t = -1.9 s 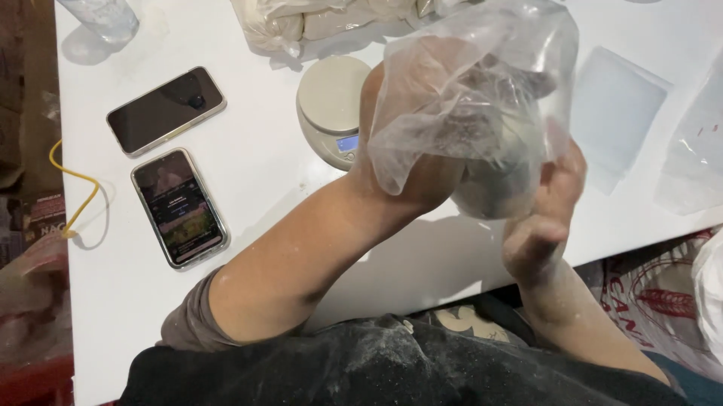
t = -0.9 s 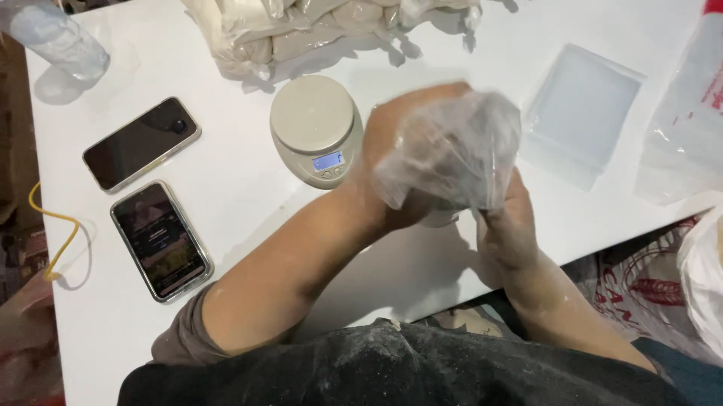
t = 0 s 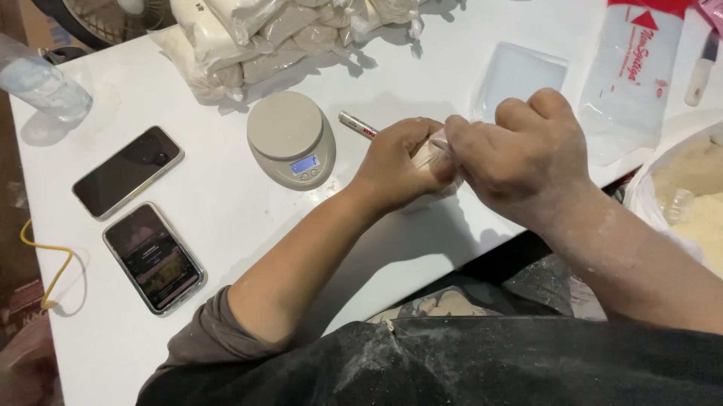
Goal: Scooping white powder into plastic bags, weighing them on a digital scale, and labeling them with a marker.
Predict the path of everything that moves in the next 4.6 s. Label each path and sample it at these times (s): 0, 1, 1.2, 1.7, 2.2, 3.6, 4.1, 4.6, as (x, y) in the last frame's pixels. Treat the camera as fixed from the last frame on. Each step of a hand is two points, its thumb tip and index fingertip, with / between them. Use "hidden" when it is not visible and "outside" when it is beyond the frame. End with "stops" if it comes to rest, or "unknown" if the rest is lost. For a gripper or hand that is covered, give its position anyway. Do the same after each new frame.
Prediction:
clear plastic bag of white powder: (435, 167) (445, 176) (441, 178) (462, 173) (432, 183) (428, 194) (415, 193) (453, 172)
left hand: (451, 168)/(442, 160) (458, 133)/(460, 142) (452, 128)/(456, 133) (470, 167)/(468, 148) (450, 136)/(448, 133) (453, 151)/(446, 138) (444, 156)/(452, 148) (454, 164)/(449, 159)
right hand: (461, 126)/(464, 133) (474, 138)/(469, 134) (478, 149)/(465, 148) (480, 149)/(476, 175) (473, 136)/(462, 127) (445, 180)/(447, 179) (446, 183)/(445, 175) (463, 170)/(459, 154)

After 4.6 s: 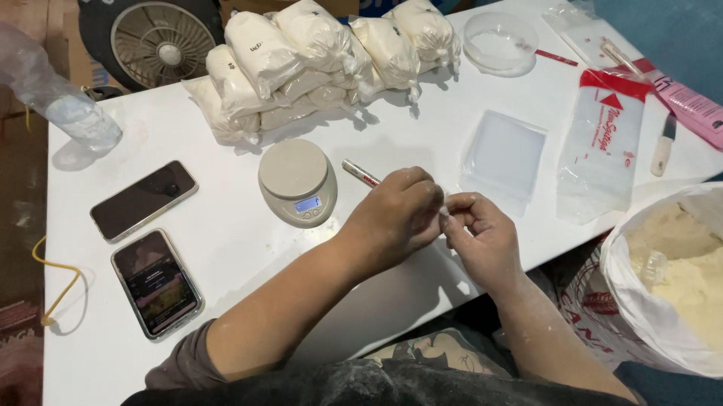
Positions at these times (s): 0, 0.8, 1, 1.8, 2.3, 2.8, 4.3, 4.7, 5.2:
clear plastic bag of white powder: (438, 220) (435, 216) (437, 214) (432, 215) (439, 225) (429, 227) (450, 241) (456, 250) (459, 241)
left hand: (438, 213)/(434, 208) (445, 214)/(454, 175) (446, 207)/(453, 144) (449, 205)/(453, 188) (438, 214)/(444, 209) (431, 225)/(436, 209) (461, 228)/(457, 214) (464, 242)/(469, 228) (464, 244)/(462, 224)
right hand: (447, 219)/(444, 204) (449, 212)/(448, 196) (448, 213)/(446, 194) (445, 214)/(447, 213) (442, 212)/(444, 215) (449, 210)/(451, 213) (471, 222)/(477, 240) (477, 231)/(469, 237) (464, 218)/(461, 234)

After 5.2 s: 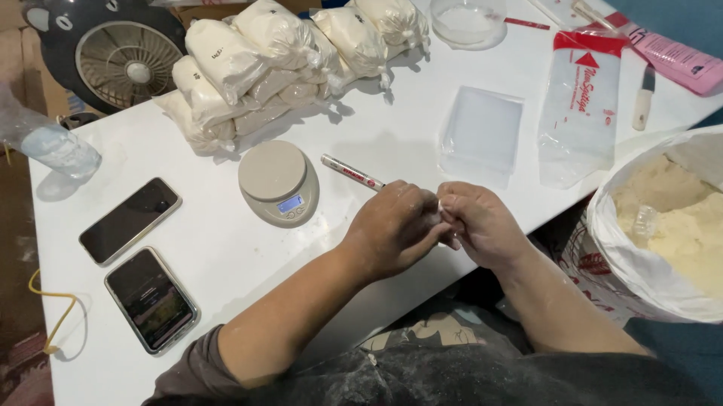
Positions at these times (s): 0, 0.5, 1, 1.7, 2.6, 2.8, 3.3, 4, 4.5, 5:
clear plastic bag of white powder: (435, 223) (423, 220) (428, 222) (428, 217) (416, 204) (406, 195) (415, 189) (421, 187) (319, 142) (263, 172)
left hand: (439, 227)/(435, 207) (427, 227)/(418, 176) (443, 262)/(431, 210) (438, 219)/(418, 214) (400, 195)/(401, 205) (394, 191)/(394, 202) (431, 214)/(398, 186) (399, 197)/(403, 180) (305, 151)/(308, 176) (174, 133)/(162, 160)
right hand: (439, 200)/(438, 217) (459, 193)/(458, 219) (424, 252)/(421, 163) (465, 178)/(433, 198) (396, 231)/(418, 195) (394, 237)/(412, 192) (436, 193)/(428, 183) (428, 200)/(428, 189) (336, 130)/(339, 144) (349, 110)/(373, 139)

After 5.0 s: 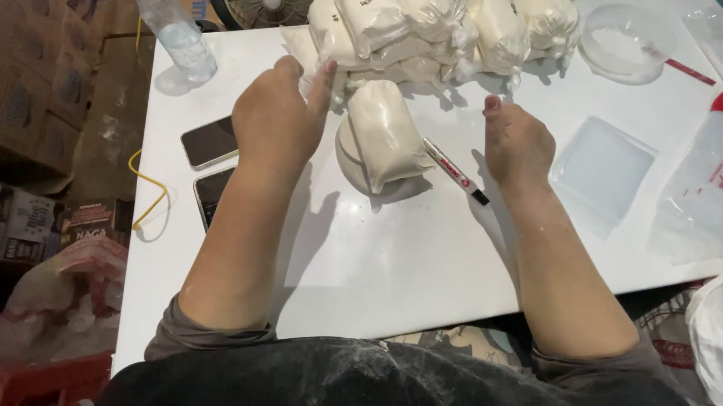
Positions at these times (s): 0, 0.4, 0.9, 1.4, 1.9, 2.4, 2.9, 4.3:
clear plastic bag of white powder: (386, 133) (381, 131) (364, 130) (357, 123) (370, 133) (381, 141) (381, 137) (393, 132)
left hand: (327, 64)/(298, 87) (352, 110)/(329, 111) (342, 113)/(328, 104) (347, 113)/(325, 99) (380, 164)/(341, 95) (380, 196)/(365, 104) (377, 189)/(373, 120) (373, 139)/(361, 105)
right hand: (492, 99)/(494, 137) (404, 151)/(411, 126) (384, 135)/(384, 114) (369, 113)/(378, 94) (387, 197)/(401, 112) (404, 210)/(402, 103) (399, 201)/(406, 107) (413, 155)/(435, 97)

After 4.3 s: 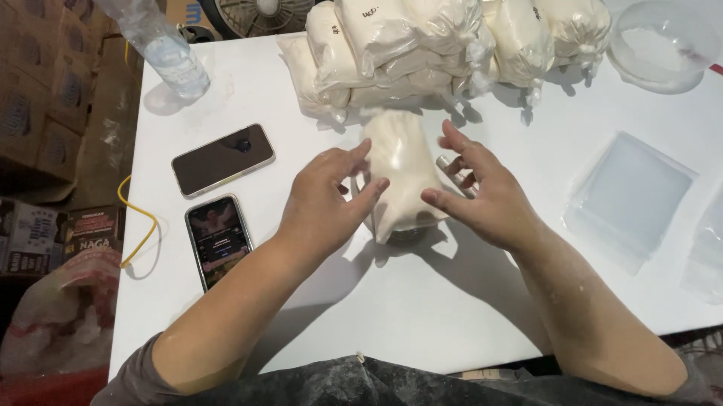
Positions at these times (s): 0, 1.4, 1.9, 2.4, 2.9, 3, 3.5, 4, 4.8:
clear plastic bag of white powder: (402, 169) (398, 181) (395, 174) (398, 175) (398, 175) (398, 175) (400, 177) (417, 186) (484, 254)
white marker pen: (452, 175) (452, 175) (452, 175) (452, 175) (452, 175) (452, 175) (476, 209) (479, 211) (578, 219)
left hand: (380, 178)/(365, 139) (398, 249)/(362, 146) (395, 237)/(360, 145) (416, 224)/(355, 125) (396, 213)/(343, 144) (396, 226)/(350, 157) (403, 235)/(365, 168) (457, 284)/(410, 169) (460, 309)/(493, 293)
right hand: (426, 194)/(451, 125) (422, 241)/(419, 148) (417, 238)/(418, 148) (441, 189)/(445, 128) (465, 181)/(468, 143) (460, 184)/(469, 150) (468, 200)/(473, 189) (459, 219)/(457, 216) (587, 192)/(522, 194)

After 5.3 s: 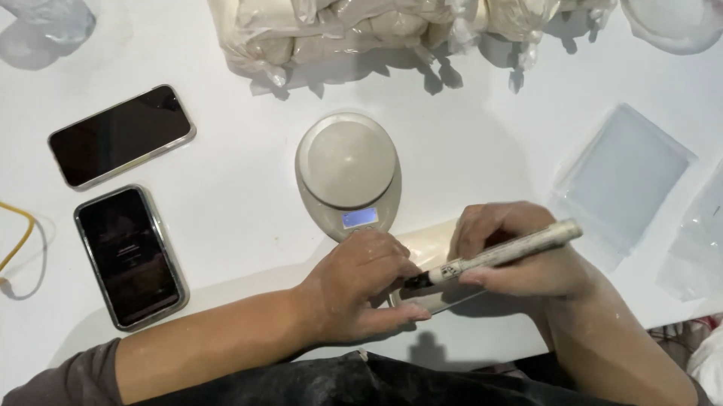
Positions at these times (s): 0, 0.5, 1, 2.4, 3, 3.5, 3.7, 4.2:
clear plastic bag of white powder: (438, 262) (451, 257) (457, 262) (455, 264) stops
white marker pen: (497, 255) (503, 262) (543, 223) (539, 228) (544, 225) (546, 222) (558, 213) (512, 258)
left hand: (426, 312)/(416, 273) (427, 283)/(415, 271) (417, 284)/(406, 274) (417, 279)/(404, 269) (416, 280)/(403, 269) (415, 280)/(402, 270) (417, 282)/(403, 270) (422, 287)/(406, 270)
right hand: (466, 277)/(475, 258) (468, 289)/(476, 267) (508, 238)/(486, 225) (485, 238)/(487, 243) (489, 236)/(495, 244) (492, 233)/(500, 242) (506, 227)/(502, 221) (467, 277)/(476, 263)

